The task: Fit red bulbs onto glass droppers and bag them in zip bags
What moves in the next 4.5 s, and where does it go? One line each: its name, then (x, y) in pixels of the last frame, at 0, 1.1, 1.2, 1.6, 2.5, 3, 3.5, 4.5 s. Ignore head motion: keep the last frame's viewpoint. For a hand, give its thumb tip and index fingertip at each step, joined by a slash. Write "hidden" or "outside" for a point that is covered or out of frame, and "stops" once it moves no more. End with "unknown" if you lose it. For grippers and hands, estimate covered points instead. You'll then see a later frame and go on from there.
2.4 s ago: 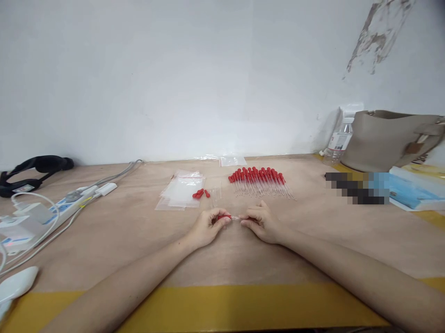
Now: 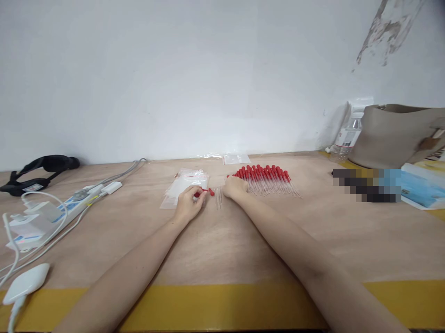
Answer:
red rubber bulb: (198, 194) (226, 207) (226, 208) (229, 218) (229, 200) (235, 176) hidden hidden
glass dropper tube: (222, 195) (241, 209) (240, 210) (242, 218) (243, 205) hidden hidden hidden
red rubber bulb: hidden hidden (212, 200) (212, 200) (211, 201) (211, 201) (203, 194) (226, 205)
glass dropper tube: hidden hidden hidden hidden hidden hidden (219, 197) (243, 205)
left hand: (205, 193)/(205, 197) (229, 210)/(229, 205) (230, 211)/(230, 207) (234, 219)/(234, 219) (226, 208)/(225, 199) (214, 204)/(215, 200) (202, 198)/(207, 189) (227, 208)/(231, 207)
right hand: (224, 187)/(227, 185) (248, 213)/(244, 213) (247, 214)/(244, 215) (247, 217)/(245, 221) (245, 203)/(242, 210) (237, 178)/(239, 182) (217, 188)/(224, 189) (248, 208)/(246, 209)

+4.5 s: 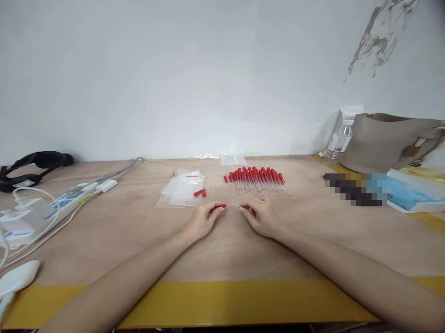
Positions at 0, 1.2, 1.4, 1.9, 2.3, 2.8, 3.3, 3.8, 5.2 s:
red rubber bulb: (221, 205) (224, 220) (223, 203) (230, 177) hidden hidden hidden hidden hidden
glass dropper tube: (238, 206) (235, 219) (237, 206) hidden hidden hidden hidden hidden hidden
red rubber bulb: (197, 193) (197, 193) (197, 193) (198, 194) (198, 195) (197, 195) (221, 209) (223, 215) (244, 182)
glass dropper tube: hidden (215, 197) (215, 197) (215, 197) (215, 197) (222, 191) (234, 209) (235, 216) (247, 195)
left hand: (222, 208)/(226, 207) (230, 221)/(231, 222) (219, 207)/(222, 200) (199, 198)/(203, 194) (199, 198)/(203, 197) (201, 196)/(202, 190) (225, 212)/(224, 213) (226, 216)/(226, 217) (202, 198)/(206, 193)
right hand: (243, 209)/(240, 210) (236, 218)/(240, 225) (238, 205)/(236, 209) (230, 181)/(232, 184) (219, 186)/(224, 188) (224, 192)/(225, 193) (238, 212)/(238, 213) (237, 216)/(236, 220) (244, 184)/(244, 190)

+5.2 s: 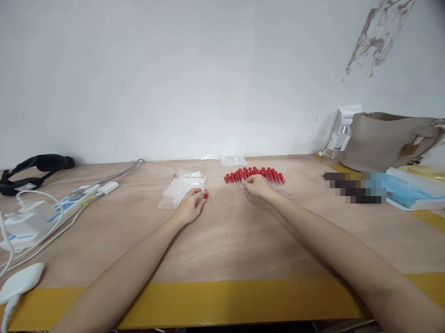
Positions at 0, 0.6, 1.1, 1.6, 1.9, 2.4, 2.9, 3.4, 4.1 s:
red rubber bulb: (245, 182) (227, 176) hidden hidden hidden hidden hidden hidden hidden
red rubber bulb: (206, 195) (204, 192) (198, 194) (223, 208) (224, 209) (226, 215) (226, 218) (229, 218) (237, 174)
glass dropper tube: (211, 198) (211, 198) (223, 199) (240, 208) (238, 210) (239, 214) (239, 217) (239, 219) (239, 187)
left hand: (204, 199)/(208, 193) (206, 196)/(205, 198) (203, 195)/(202, 194) (227, 211)/(229, 210) (228, 212)/(229, 211) (230, 217)/(231, 220) (232, 220)/(232, 222) (236, 220)/(237, 221) (197, 199)/(190, 193)
right hand: (245, 184)/(245, 190) (224, 183)/(228, 185) (225, 200)/(227, 200) (248, 210)/(241, 208) (243, 213)/(237, 211) (243, 214)/(235, 214) (244, 216)/(239, 218) (239, 216)/(239, 225) (238, 178)/(240, 184)

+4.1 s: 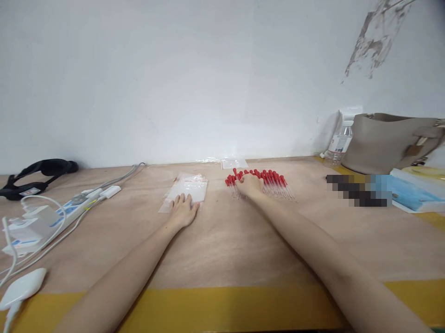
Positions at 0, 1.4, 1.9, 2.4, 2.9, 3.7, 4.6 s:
clear zip bag: (189, 193) (234, 230) (238, 229) (240, 225) (240, 225) (240, 224) (242, 220)
glass dropper with red bulb: hidden hidden hidden hidden (243, 174) (277, 191) (253, 215)
left hand: (198, 202)/(191, 196) (236, 240)/(241, 219) (234, 233)/(236, 212) (228, 233)/(234, 213) (230, 233)/(235, 213) (225, 231)/(232, 217) (228, 234)/(234, 211)
right hand: (239, 181)/(241, 187) (255, 223)/(252, 219) (259, 262)/(239, 244) (259, 196)/(256, 200) (242, 172)/(241, 173) (282, 179)/(281, 184) (261, 216)/(260, 213)

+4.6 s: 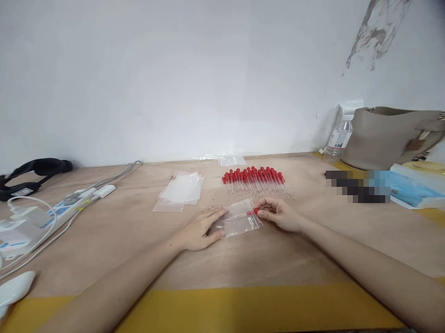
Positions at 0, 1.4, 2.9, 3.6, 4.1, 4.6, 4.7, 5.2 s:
glass dropper with red bulb: (249, 214) (241, 218) stops
glass dropper with red bulb: hidden (256, 167) (244, 215) stops
glass dropper with red bulb: hidden hidden hidden (249, 173) (247, 171) (277, 172) (281, 181) (266, 199)
right hand: (257, 214)/(257, 211) (253, 164)/(254, 165) (258, 213)/(254, 212) (247, 173)/(250, 172) (247, 173)/(249, 166) (273, 171)/(276, 168) (278, 178)/(283, 176) (261, 198)/(270, 198)

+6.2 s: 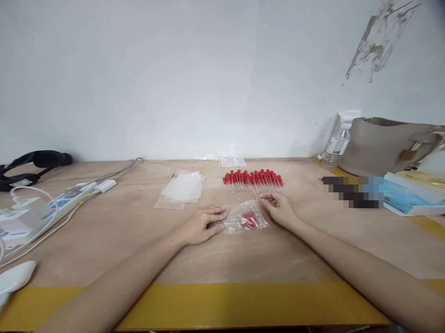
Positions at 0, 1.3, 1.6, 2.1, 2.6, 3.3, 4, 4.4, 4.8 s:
glass dropper with red bulb: hidden (275, 189) (269, 194) (256, 204) (245, 212) stops
right hand: (261, 200)/(260, 199) (270, 193)/(278, 182) (267, 193)/(270, 191) (258, 204)/(260, 200) (252, 209)/(256, 209) (258, 193)/(257, 191) (249, 185)/(249, 182) (250, 184)/(249, 181) unknown

